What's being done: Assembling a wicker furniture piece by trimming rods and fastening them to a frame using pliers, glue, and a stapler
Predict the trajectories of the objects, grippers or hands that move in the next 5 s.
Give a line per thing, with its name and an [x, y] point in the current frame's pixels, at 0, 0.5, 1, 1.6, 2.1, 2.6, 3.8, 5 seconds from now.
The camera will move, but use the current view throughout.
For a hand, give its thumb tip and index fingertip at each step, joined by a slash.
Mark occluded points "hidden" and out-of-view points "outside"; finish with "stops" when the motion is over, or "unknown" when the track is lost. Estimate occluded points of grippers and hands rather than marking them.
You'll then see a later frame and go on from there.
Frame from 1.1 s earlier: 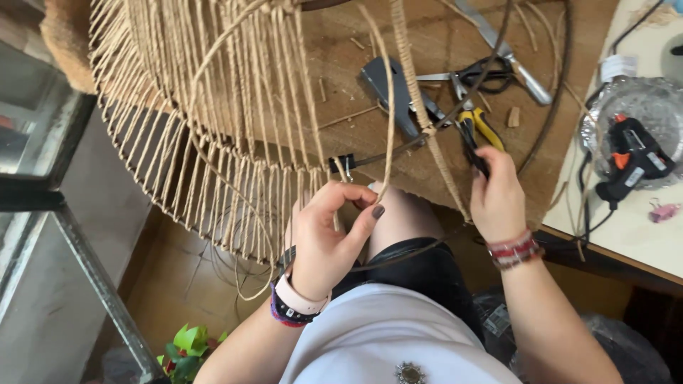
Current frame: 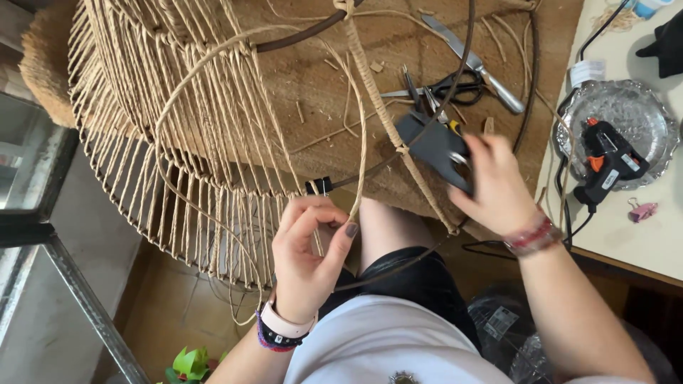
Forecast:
dark gray stapler: [435, 149] [456, 226] [346, 236] [338, 226] [345, 225] [346, 226] [462, 217] [376, 125]
yellow and black needle-nose pliers: [447, 123] [447, 123] [447, 123] [447, 123] [447, 123] [447, 123] [447, 123] [482, 144]
long tan wicker strand: [363, 139] [351, 140] [336, 145] [328, 140] [327, 139] [332, 138] [363, 140] [363, 129]
left hand: [348, 224]/[345, 223] [316, 229]/[333, 230] [304, 226]/[312, 230] [301, 225]/[309, 223] [302, 223]/[311, 220] [301, 222]/[310, 221] [357, 224]/[358, 204] [361, 216]/[360, 211]
right hand: [451, 188]/[468, 135] [436, 260]/[423, 215] [369, 251]/[369, 213] [367, 238]/[365, 213] [371, 233]/[365, 211] [365, 234]/[357, 207] [454, 241]/[471, 203] [478, 179]/[497, 162]

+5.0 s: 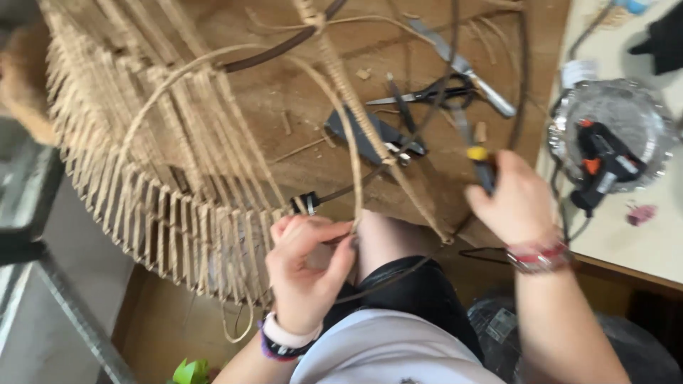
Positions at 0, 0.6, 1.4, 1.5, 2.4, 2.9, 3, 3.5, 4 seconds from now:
dark gray stapler: [368, 133] [368, 133] [368, 133] [368, 133] [368, 133] [368, 133] [368, 133] [373, 138] [494, 209]
yellow and black needle-nose pliers: [477, 153] [419, 249] [416, 250] [415, 253] [399, 263] [470, 169] [455, 136] [436, 131] [436, 131]
left hand: [352, 238]/[351, 232] [357, 226]/[359, 225] [350, 223]/[353, 231] [344, 217]/[349, 231] [339, 236]/[347, 218] [344, 242]/[344, 237] [344, 239]/[346, 240] [344, 244]/[346, 240] [318, 245]/[335, 249]
right hand: [474, 188]/[493, 170] [446, 272]/[433, 231] [442, 267]/[435, 232] [445, 267]/[436, 233] [434, 288]/[408, 295] [477, 184]/[501, 176] [460, 155]/[483, 131] [431, 169]/[408, 129] [468, 255]/[457, 224]

